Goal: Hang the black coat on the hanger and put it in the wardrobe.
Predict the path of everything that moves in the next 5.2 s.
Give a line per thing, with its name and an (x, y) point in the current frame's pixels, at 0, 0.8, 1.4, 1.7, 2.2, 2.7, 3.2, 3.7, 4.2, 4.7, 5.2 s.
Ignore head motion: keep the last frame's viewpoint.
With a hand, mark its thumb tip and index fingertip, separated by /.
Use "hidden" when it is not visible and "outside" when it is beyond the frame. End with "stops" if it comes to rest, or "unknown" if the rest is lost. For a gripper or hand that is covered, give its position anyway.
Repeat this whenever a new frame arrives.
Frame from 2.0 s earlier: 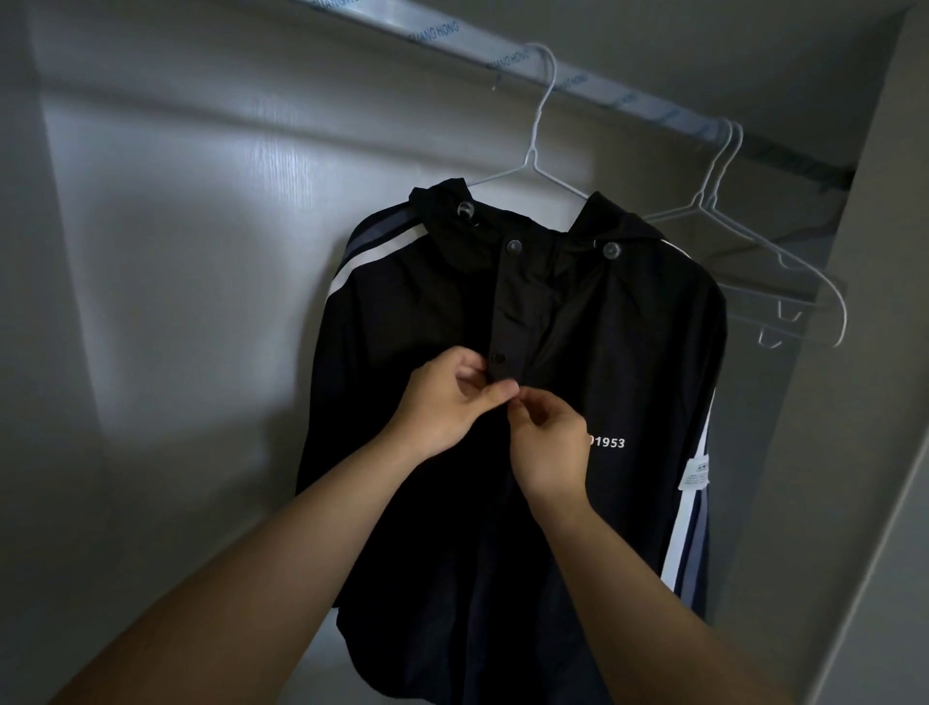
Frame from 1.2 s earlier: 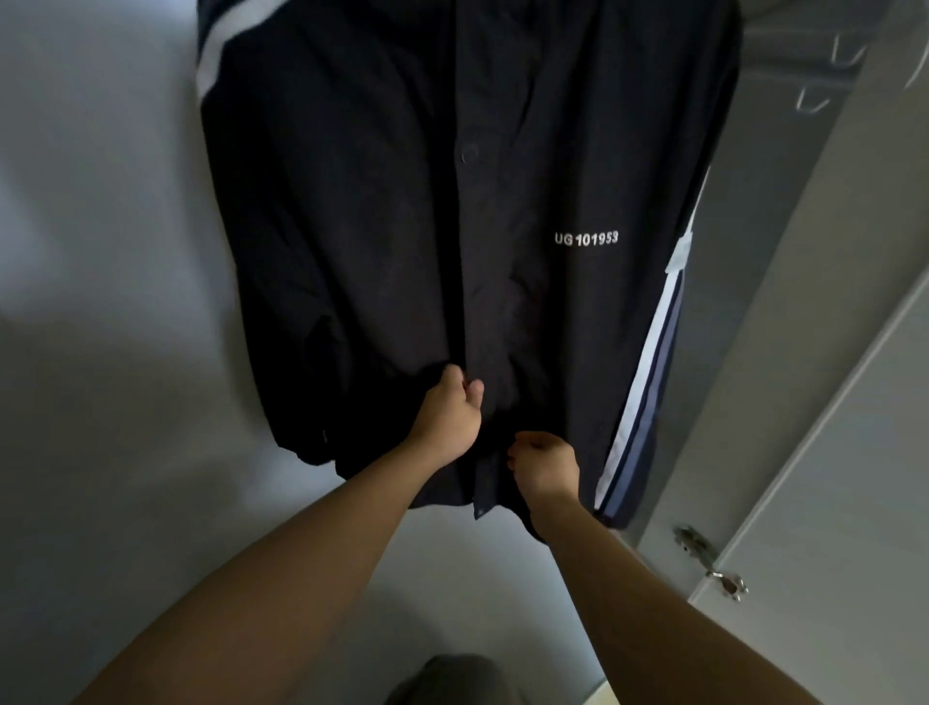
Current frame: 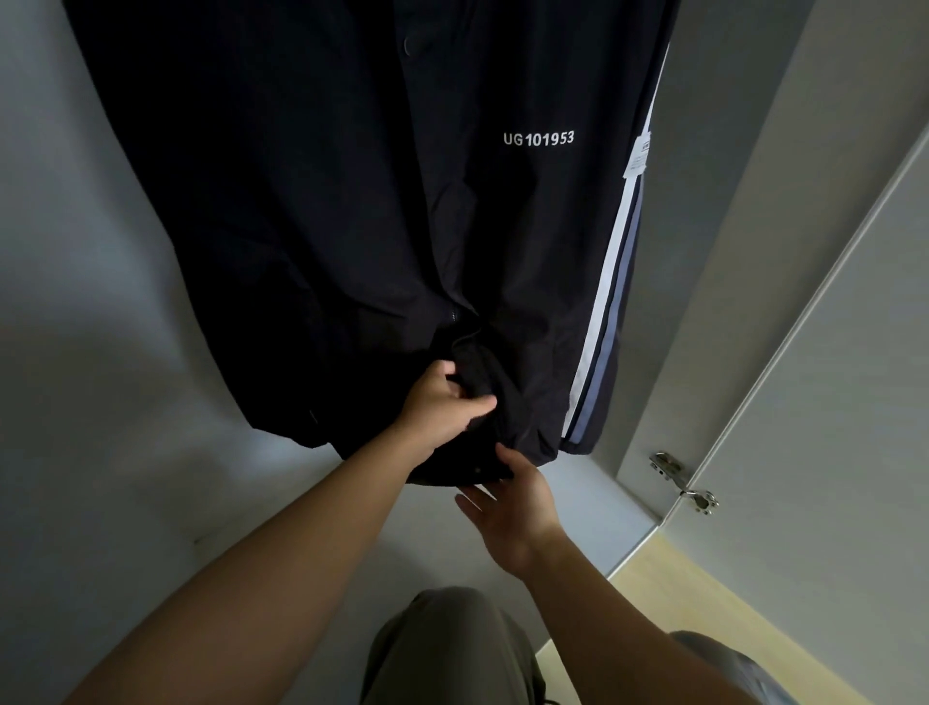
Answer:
black coat with striped sleeves: (414, 196) (413, 198) (409, 204) (406, 208) (413, 209) (414, 209) (398, 176) (415, 208) (455, 200) (451, 185) (415, 138)
left hand: (492, 398)/(463, 369) (461, 431)/(455, 408) (463, 427)/(454, 410) (457, 428)/(450, 417) (450, 430)/(447, 421) (440, 437)/(433, 438) (421, 335)/(416, 354) outside outside outside outside
right hand: (491, 449)/(481, 449) (460, 464)/(471, 459) (464, 472)/(472, 466) (465, 474)/(477, 472) (449, 480)/(459, 482) (456, 470)/(462, 543) (493, 303)/(495, 295) outside outside outside outside

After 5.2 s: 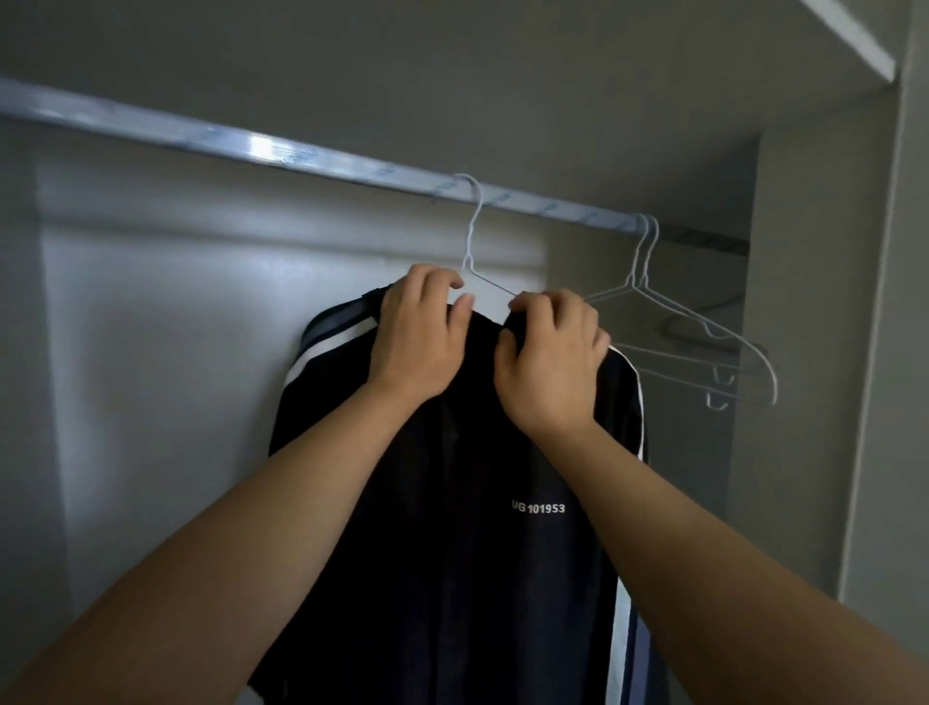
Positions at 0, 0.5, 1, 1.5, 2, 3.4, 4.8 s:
black coat with striped sleeves: (457, 509) (444, 484) (470, 482) (452, 469) (446, 471) (458, 468) (458, 437)
left hand: (464, 294)/(456, 286) (326, 346)/(315, 320) (326, 348)/(334, 335) (299, 308)/(326, 333) (316, 325)/(331, 335) (382, 273)/(369, 318) (374, 274)/(365, 271)
right hand: (511, 336)/(517, 307) (370, 311)/(412, 296) (375, 327)/(391, 329) (382, 277)/(386, 285) (390, 279)/(395, 247) (564, 281)/(585, 318) (581, 281)/(583, 288)

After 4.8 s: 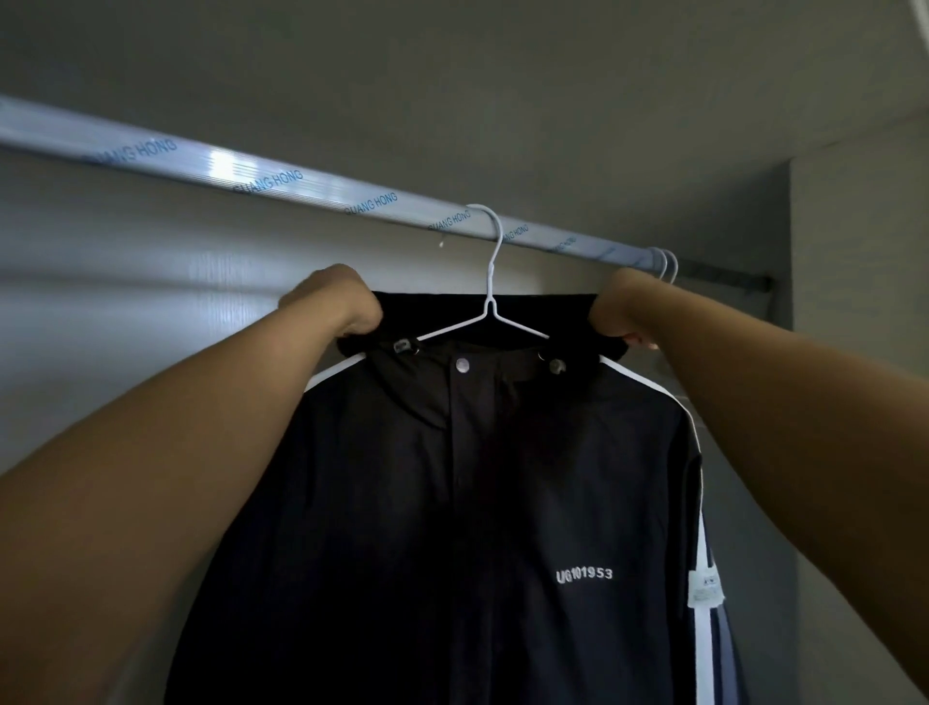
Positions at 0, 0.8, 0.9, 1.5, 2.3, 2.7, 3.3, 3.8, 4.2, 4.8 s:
black coat with striped sleeves: (472, 516) (459, 548) (460, 549) (388, 617) outside outside (379, 550) stops
white wire hanger: (491, 314) (491, 314) (491, 314) (375, 310) outside outside hidden hidden hidden hidden
white wire hanger: (662, 265) (662, 265) (662, 265) (662, 265) (662, 265) (662, 265) (662, 265) (672, 363) (650, 353) (668, 337)
left hand: (364, 323)/(353, 320) (418, 303)/(426, 327) (435, 309)/(438, 335) (313, 316)/(301, 345) outside (87, 218)/(51, 166) (631, 409)/(611, 419) (707, 440)/(706, 397) (685, 405)/(675, 409) (749, 390)/(732, 386)
right hand: (609, 323)/(614, 331) (530, 306)/(550, 346) (539, 308)/(557, 345) (483, 367)/(478, 365) (57, 476)/(16, 502) (372, 360)/(361, 412) (786, 397)/(775, 377) (808, 420)/(793, 404) (795, 402)/(795, 407) (913, 361)/(867, 391)

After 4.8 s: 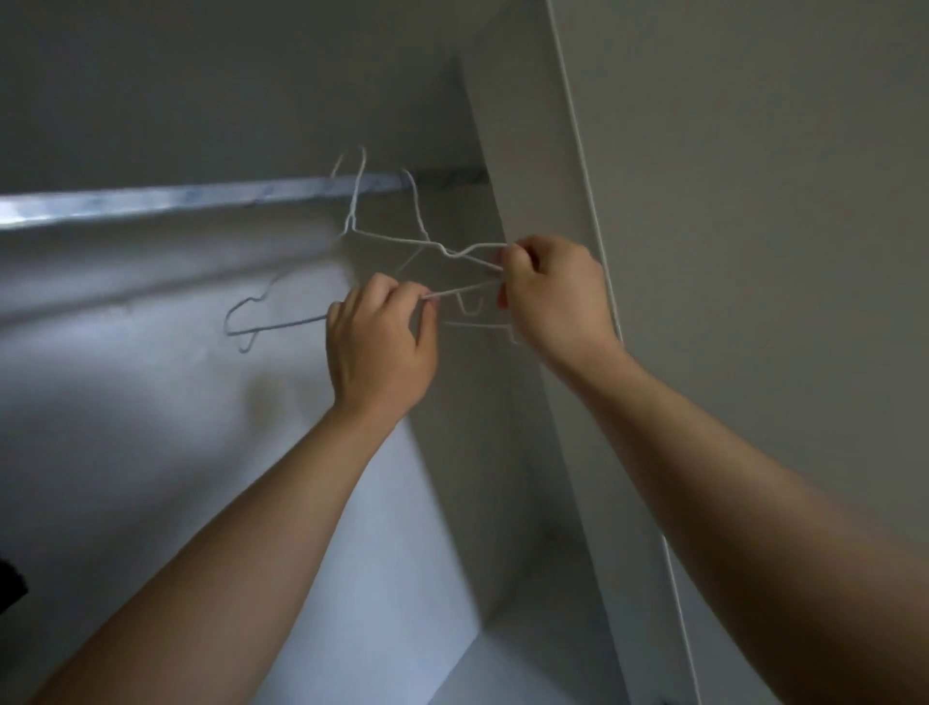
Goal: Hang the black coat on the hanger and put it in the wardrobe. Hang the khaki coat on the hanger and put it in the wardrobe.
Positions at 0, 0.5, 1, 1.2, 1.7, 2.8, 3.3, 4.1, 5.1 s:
white wire hanger: (356, 272) outside hidden hidden hidden hidden hidden hidden hidden
left hand: (426, 302)/(421, 300) (637, 24)/(615, 93) unknown
right hand: (519, 245)/(506, 277) outside unknown

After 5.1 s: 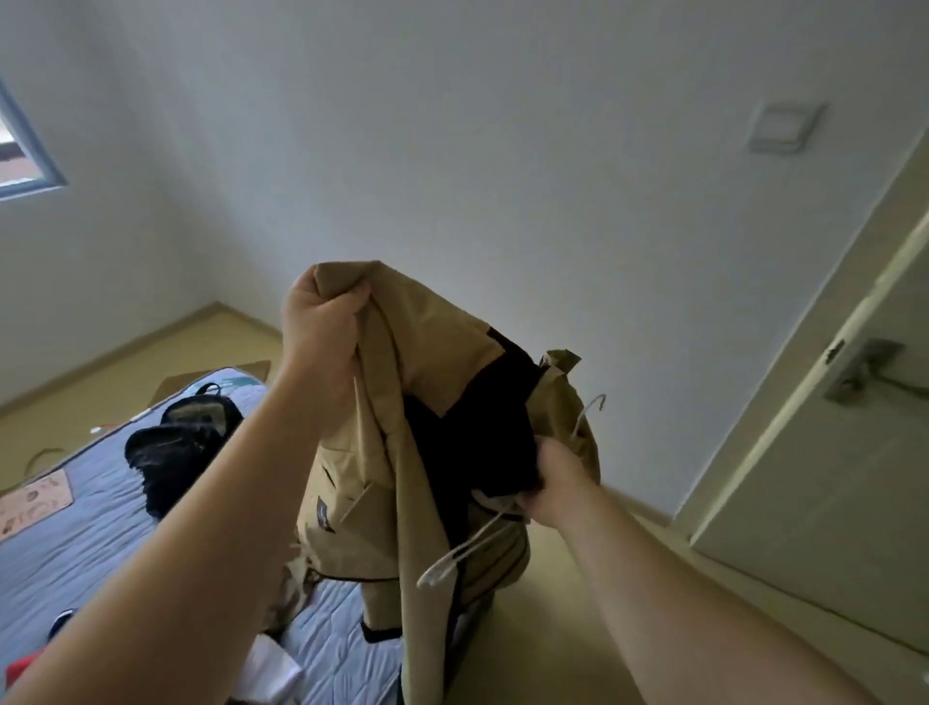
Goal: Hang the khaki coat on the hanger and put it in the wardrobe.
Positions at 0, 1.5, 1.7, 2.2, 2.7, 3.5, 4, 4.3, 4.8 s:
white wire hanger: (501, 516) (748, 502) (736, 461) (796, 372) outside (839, 503) (769, 455) (767, 508) (797, 458)
khaki coat with black panels: (436, 458) (627, 497) (599, 470) (619, 489) (748, 544) (621, 486) (612, 438) (632, 445) (685, 495)
left hand: (368, 290)/(365, 276) (682, 341)/(708, 358) (655, 315)/(690, 332) (660, 279)/(696, 341) (699, 402)/(725, 398) (718, 352)/(694, 354) (686, 351)/(691, 346) (790, 381)/(816, 377) (799, 369)/(767, 368)
right hand: (517, 436)/(510, 436) (684, 459)/(721, 430) (691, 391)/(719, 382) (748, 315)/(749, 310) (890, 370)/(894, 375) (889, 404)/(839, 462) (783, 404)/(758, 411) (795, 381)/(776, 379) (857, 389)/(827, 408)

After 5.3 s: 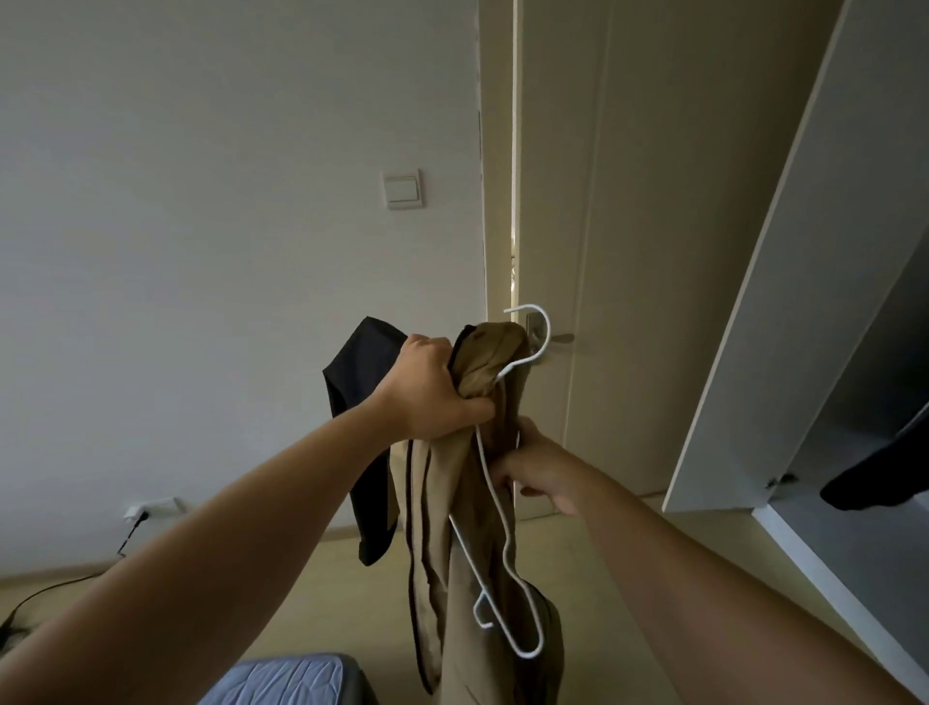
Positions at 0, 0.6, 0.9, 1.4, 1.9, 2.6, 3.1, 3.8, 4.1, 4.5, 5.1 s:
white wire hanger: (476, 465) (388, 448) (393, 442) (305, 411) (288, 422) (416, 364) (587, 316) (848, 281) (905, 281) outside outside
khaki coat with black panels: (453, 501) (410, 491) (414, 509) (354, 490) (340, 498) (419, 467) (576, 416) (778, 393) (816, 364) (900, 386) outside
left hand: (493, 400)/(459, 389) (384, 401)/(376, 383) (372, 389)/(374, 376) (286, 362)/(295, 342) (263, 369)/(225, 397) (418, 339)/(401, 360) (598, 284)/(578, 308) (724, 316)/(753, 307) (838, 287)/(841, 286) outside outside
right hand: (487, 478)/(492, 423) (426, 336)/(416, 340) (393, 351)/(381, 332) (379, 518)/(407, 512) (371, 333)/(386, 361) (493, 360)/(504, 343) (640, 332)/(641, 362) (924, 313)/(907, 341) outside outside outside

